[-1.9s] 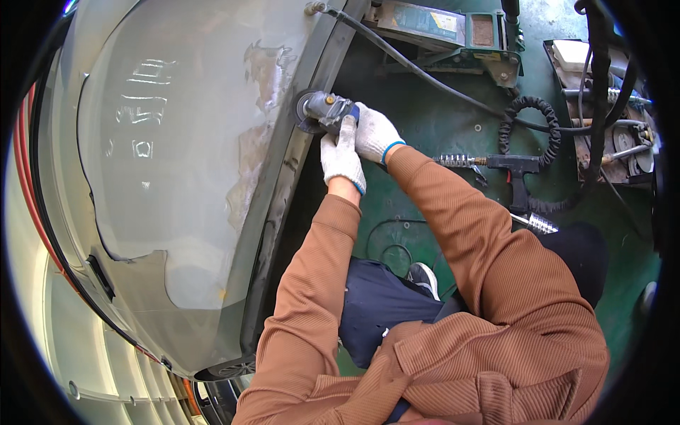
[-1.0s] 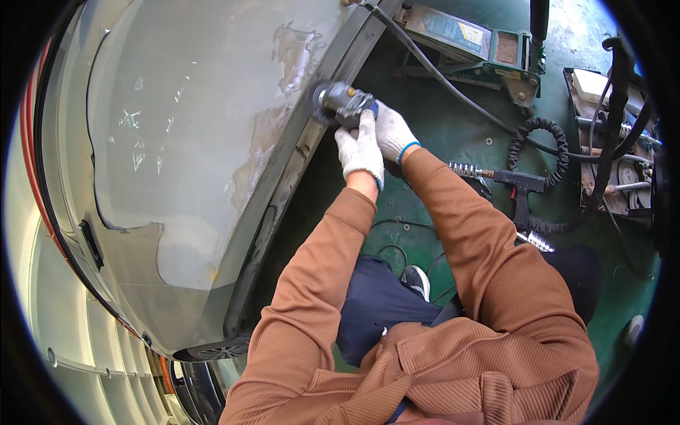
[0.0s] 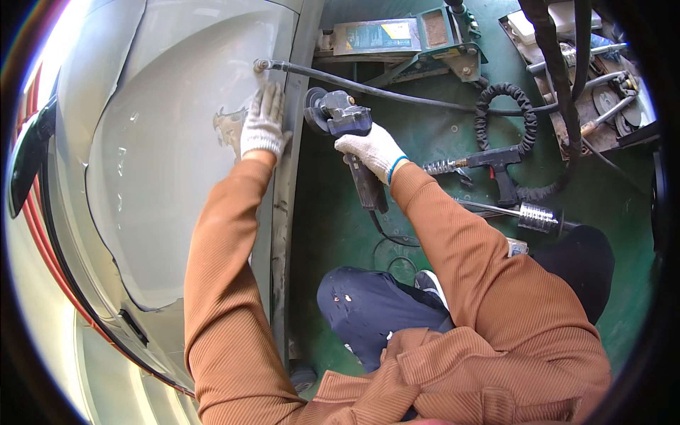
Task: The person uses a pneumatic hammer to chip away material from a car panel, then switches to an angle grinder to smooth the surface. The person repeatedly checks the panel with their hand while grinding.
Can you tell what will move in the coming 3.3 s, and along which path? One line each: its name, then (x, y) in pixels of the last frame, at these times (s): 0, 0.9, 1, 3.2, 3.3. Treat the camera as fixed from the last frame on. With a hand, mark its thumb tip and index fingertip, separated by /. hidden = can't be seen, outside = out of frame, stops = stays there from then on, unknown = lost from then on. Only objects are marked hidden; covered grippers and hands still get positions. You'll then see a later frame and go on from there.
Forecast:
blue and gray angle grinder: (351, 127) (308, 156) (305, 149) (302, 124) (300, 125)
left hand: (291, 133)/(282, 92) (318, 156)/(324, 156) (313, 157)/(316, 159) (302, 154)/(316, 165) (300, 151)/(318, 162)
right hand: (338, 144)/(343, 140) (307, 157)/(300, 153) (299, 165)/(297, 158) (291, 141)/(294, 142) (291, 142)/(294, 143)

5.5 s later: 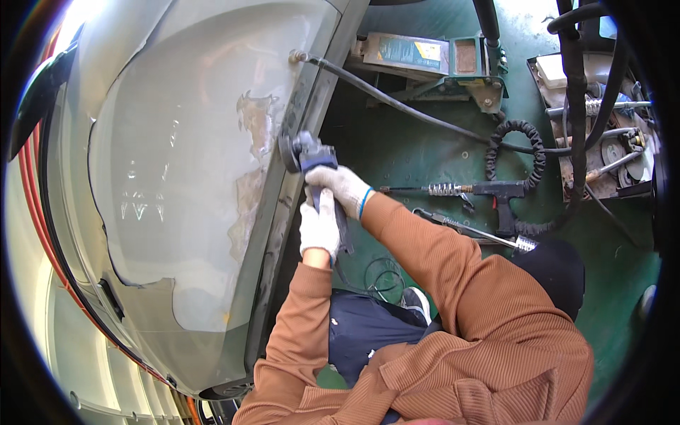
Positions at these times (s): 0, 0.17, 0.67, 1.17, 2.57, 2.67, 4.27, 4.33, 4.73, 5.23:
blue and gray angle grinder: (318, 164) (320, 156) (319, 155) (323, 159) (359, 167) (374, 164) (311, 196) (312, 194) (313, 185) (312, 182)
left hand: (329, 187)/(315, 201) (328, 186)/(313, 200) (329, 178)/(321, 190) (322, 187)/(327, 197) (300, 162)/(301, 123) (303, 150)/(307, 110) (322, 210)/(325, 203) (321, 208)/(324, 198) (321, 202)/(324, 189) (320, 196)/(323, 182)
right hand: (309, 176)/(309, 183) (310, 171)/(309, 178) (312, 165)/(313, 170) (313, 179)/(313, 182) (354, 163)/(353, 164) (361, 165)/(363, 164) (310, 211)/(325, 197) (311, 208)/(326, 194) (310, 203)/(325, 187) (313, 194)/(325, 182)

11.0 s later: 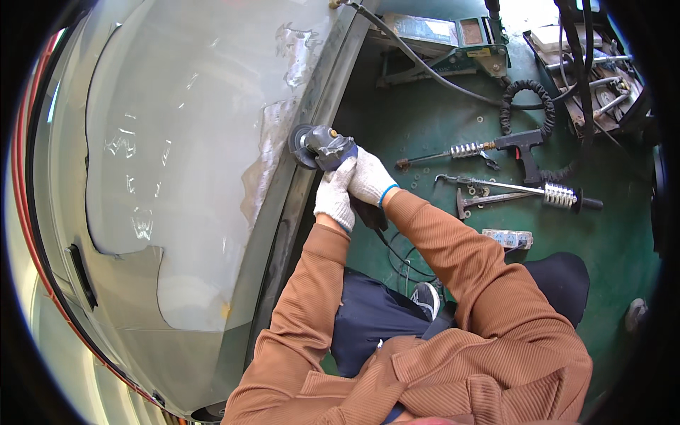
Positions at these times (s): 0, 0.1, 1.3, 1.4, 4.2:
blue and gray angle grinder: (335, 152) (336, 150) (342, 129) (340, 133) (340, 141)
left hand: (352, 158)/(351, 149) (350, 158)/(350, 147) (354, 139)/(354, 131) (352, 142)/(353, 134) (351, 148)/(349, 140)
right hand: (333, 165)/(336, 153) (334, 164)/(337, 151) (343, 145)/(347, 133) (341, 147)/(346, 135) (338, 158)/(345, 146)

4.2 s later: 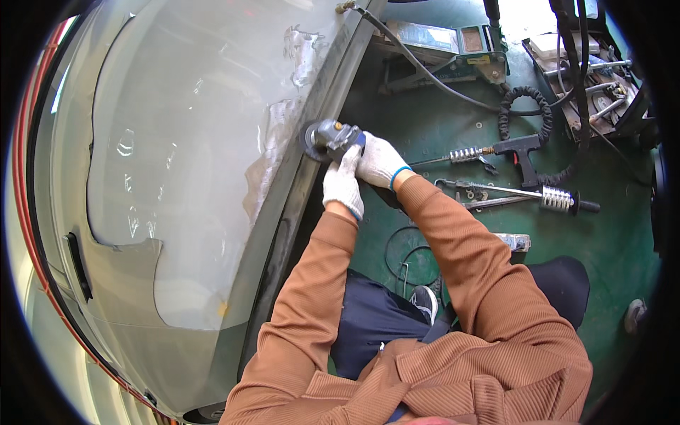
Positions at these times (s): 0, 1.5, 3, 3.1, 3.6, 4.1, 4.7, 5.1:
blue and gray angle grinder: (343, 142) (329, 161) (333, 163) (333, 162) (334, 160) (336, 147) (337, 149) (335, 154)
left hand: (354, 149)/(352, 141) (348, 161)/(345, 155) (349, 157)/(349, 152) (349, 158)/(350, 153) (350, 163)/(350, 152) (354, 151)/(349, 143) (351, 148)/(350, 148) (350, 154)/(348, 155)
right hand: (341, 158)/(348, 148) (337, 180)/(350, 165) (345, 177)/(353, 160) (347, 178)/(355, 161) (348, 176)/(354, 160) (344, 162)/(352, 148) (338, 162)/(346, 147) (333, 169)/(340, 152)

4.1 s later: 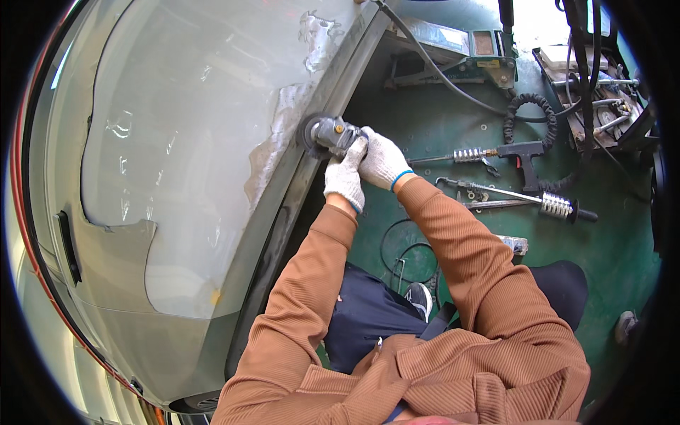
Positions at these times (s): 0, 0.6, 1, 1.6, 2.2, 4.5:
blue and gray angle grinder: (342, 138) (344, 140) (341, 145) (332, 164) (336, 149) (332, 167)
left hand: (361, 143)/(355, 135) (359, 140)/(356, 141) (357, 146)/(353, 147) (350, 158)/(350, 157) (355, 151)/(353, 147) (346, 158)/(345, 155)
right hand: (349, 154)/(358, 141) (344, 153)/(352, 139) (339, 159)/(346, 144) (340, 184)/(351, 164) (341, 171)/(353, 154) (343, 186)/(350, 165)

